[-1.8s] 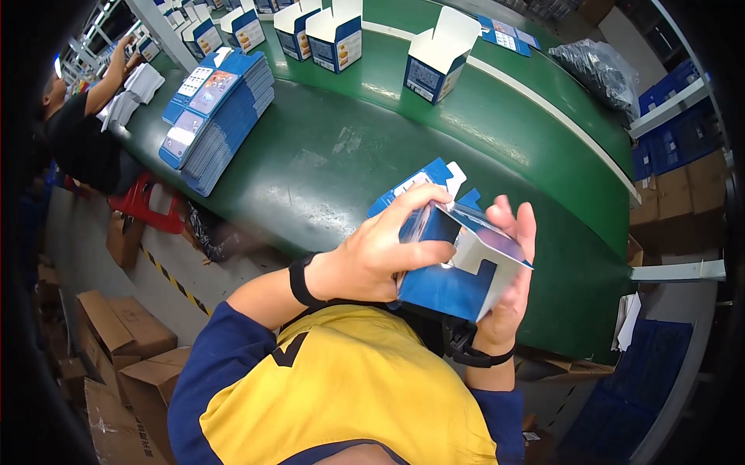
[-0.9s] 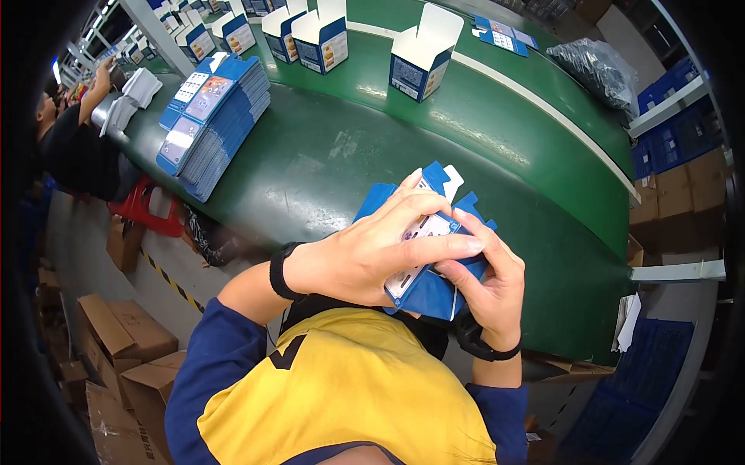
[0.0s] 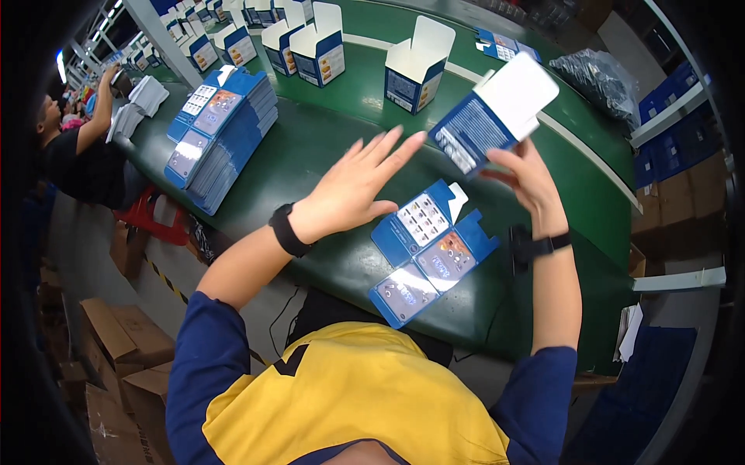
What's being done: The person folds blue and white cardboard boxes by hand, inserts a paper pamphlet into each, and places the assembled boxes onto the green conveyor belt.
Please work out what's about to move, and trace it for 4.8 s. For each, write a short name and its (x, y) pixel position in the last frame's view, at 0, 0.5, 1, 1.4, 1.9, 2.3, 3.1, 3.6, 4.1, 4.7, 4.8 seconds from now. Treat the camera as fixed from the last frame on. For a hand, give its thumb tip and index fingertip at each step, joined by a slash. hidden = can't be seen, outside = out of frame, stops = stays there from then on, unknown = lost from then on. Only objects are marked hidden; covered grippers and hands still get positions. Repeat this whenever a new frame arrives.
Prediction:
blue and white cardboard box: (489, 120) (397, 68) stops
blue and white cardboard box: (431, 250) (430, 250) (453, 241) (483, 259) (465, 283) (486, 292) (472, 297) (454, 288) (471, 295) (482, 311) (497, 316)
left hand: (400, 203)/(423, 140) (409, 230)/(407, 179) (428, 213)/(420, 168) (434, 274)/(460, 206) (428, 266)/(466, 222) (447, 311)/(481, 307) (448, 321)/(463, 287) (444, 314)/(492, 297) (443, 310)/(460, 276) (455, 334)/(481, 241) (457, 345)/(484, 233)
right hand: (488, 150)/(498, 122) (500, 227)/(517, 199) (452, 279)/(468, 244) (441, 317)/(525, 233) (459, 361)/(540, 232) (500, 317)/(550, 219) (492, 280)/(513, 242) (459, 293)/(479, 241) (528, 258)/(514, 222) (539, 281)/(512, 267) (539, 279)/(513, 265)

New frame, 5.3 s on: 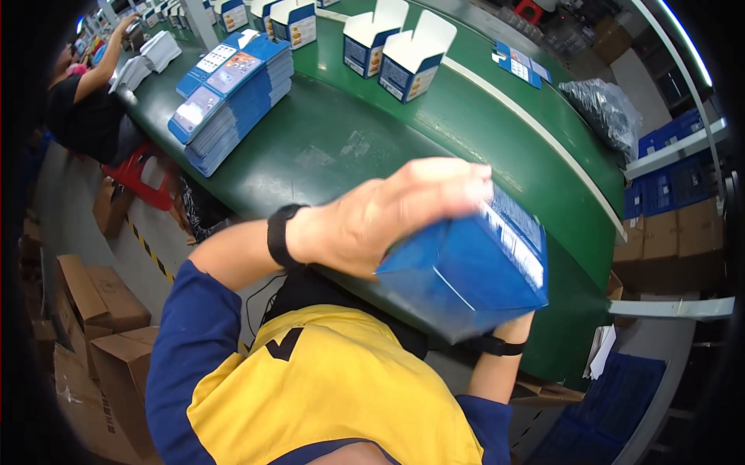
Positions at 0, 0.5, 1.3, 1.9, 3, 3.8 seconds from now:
blue and white cardboard box: (468, 258) (479, 74) (436, 68) stops
bunch of flat blue box blanks: (223, 81) (223, 81) (249, 101) (397, 186) (442, 237) (458, 231)
left hand: (446, 280)/(486, 166) (241, 98)/(243, 33) (229, 90)/(239, 70) (375, 178)/(362, 135) (365, 255)/(365, 240) (94, 231)/(103, 223)
right hand: (506, 251)/(494, 235) (466, 97)/(509, 78) (266, 95)/(275, 105) (418, 195)/(411, 184) (462, 261)/(485, 237) (483, 258)/(483, 247)

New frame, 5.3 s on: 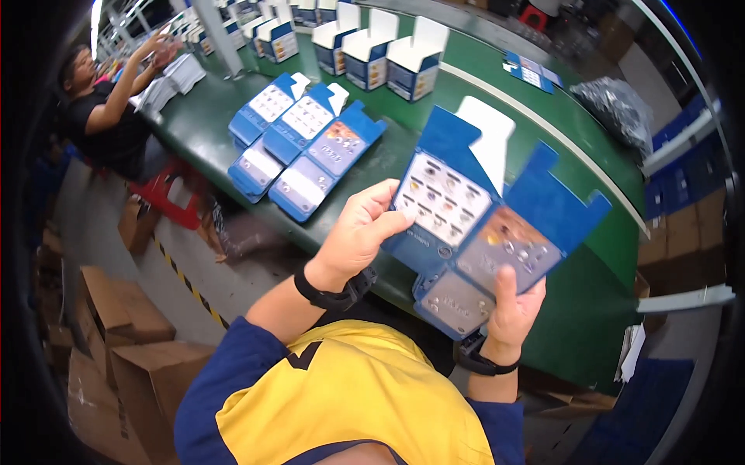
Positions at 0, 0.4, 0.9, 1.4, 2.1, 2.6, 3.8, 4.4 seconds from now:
blue and white cardboard box: (483, 221) (477, 253) (493, 273) (505, 269) (534, 228) (517, 196) (521, 98) (517, 93)
left hand: (411, 212)/(424, 183) (471, 235)/(462, 132) (447, 294)/(483, 221) (454, 247)/(478, 181) (479, 270)/(511, 248) (478, 259)/(535, 221) (444, 132)/(467, 94) (424, 222)/(431, 160)
right hand: (507, 264)/(513, 237) (456, 290)/(490, 247) (465, 321)/(577, 229) (498, 358)/(541, 214) (558, 258)/(580, 189) (508, 232)/(549, 166) (519, 136)/(534, 107) (472, 257)/(481, 225)

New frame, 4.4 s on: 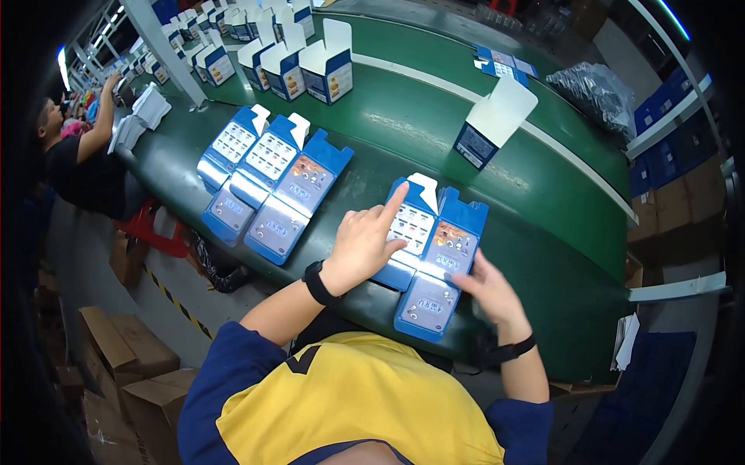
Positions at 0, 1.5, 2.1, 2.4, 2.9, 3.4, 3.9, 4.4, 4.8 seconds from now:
blue and white cardboard box: (433, 250) (507, 280) (512, 320) (519, 318) (514, 326) (478, 308) (492, 251) (504, 133) (490, 140)
left hand: (402, 247)/(402, 185) (447, 345)/(481, 270) (425, 271)/(450, 229) (439, 302)/(474, 300) (444, 313)/(473, 283) (447, 311)/(494, 273) (445, 303)/(498, 338) (401, 241)/(399, 190) (407, 253)/(405, 193)
right hand: (452, 277)/(461, 239) (444, 296)/(521, 214) (460, 353)/(516, 242) (562, 321)/(557, 223) (470, 322)/(503, 266) (466, 289)/(488, 226) (585, 231)/(546, 174) (495, 159)/(537, 136) (452, 282)/(481, 243)

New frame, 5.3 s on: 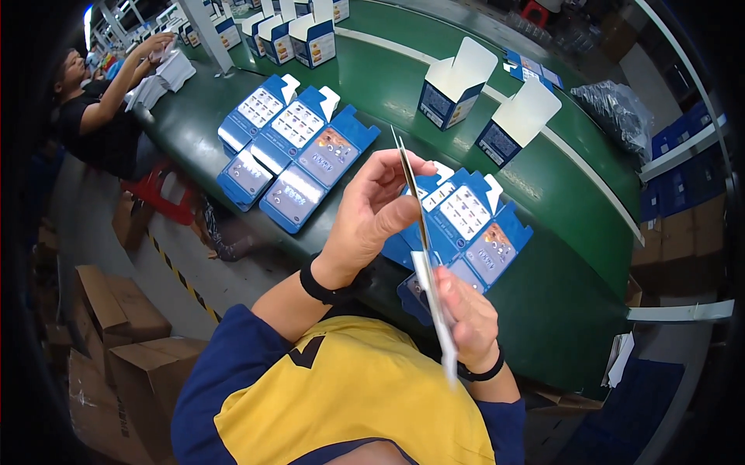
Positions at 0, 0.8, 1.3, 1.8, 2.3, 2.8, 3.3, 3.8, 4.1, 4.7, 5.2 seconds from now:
blue and white cardboard box: (426, 256) (488, 282) (509, 261) (501, 264) (478, 261) (510, 290) (561, 137) (526, 125) stops
blue and white cardboard box: (477, 232) (477, 232) (477, 232) (477, 232) (477, 232) (477, 232) (477, 232) (479, 237) (487, 238) (491, 252) (494, 293)
left hand: (422, 199)/(420, 151) (444, 267)/(475, 206) (454, 282)/(490, 270) (450, 277)/(487, 275) (456, 288)/(515, 270) (470, 295)/(531, 249) (450, 180)/(459, 127) (450, 242)/(462, 184) (453, 235)/(451, 183) (462, 253)/(444, 167) (448, 304)/(490, 221)
right hand: (422, 325)/(449, 288) (461, 338)/(547, 224) (502, 275)/(564, 217) (496, 291)/(544, 234) (473, 270)/(499, 220) (546, 281)/(565, 208) (535, 165)/(567, 137) (546, 216)/(556, 202) (510, 254)/(541, 235) (436, 320)/(493, 262) (485, 347)/(582, 235)

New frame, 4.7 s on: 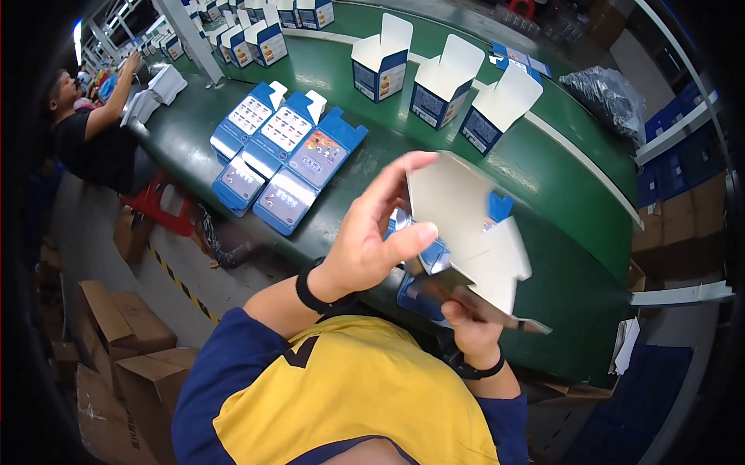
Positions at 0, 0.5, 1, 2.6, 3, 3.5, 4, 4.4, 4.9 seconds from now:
blue and white cardboard box: (471, 238) (477, 278) (489, 260) (475, 281) (502, 200) (522, 122) stops
blue and white cardboard box: hidden (480, 188) (480, 188) (480, 188) (483, 184) (484, 182) (473, 201) (463, 197) (446, 227)
left hand: (439, 239)/(423, 159) (436, 294)/(469, 208) (441, 280)/(476, 273) (457, 326)/(507, 259) (451, 214)/(495, 177) (462, 175)/(470, 144) (432, 216)/(454, 161) (481, 214)/(441, 94) (437, 167)/(412, 106)
right hand: (427, 311)/(480, 250) (470, 334)/(568, 218) (493, 266)/(576, 215) (585, 294)/(565, 195) (551, 208)/(516, 168) (525, 156)/(561, 138) (496, 242)/(485, 230) (476, 260)/(477, 236) (469, 232)/(516, 204)

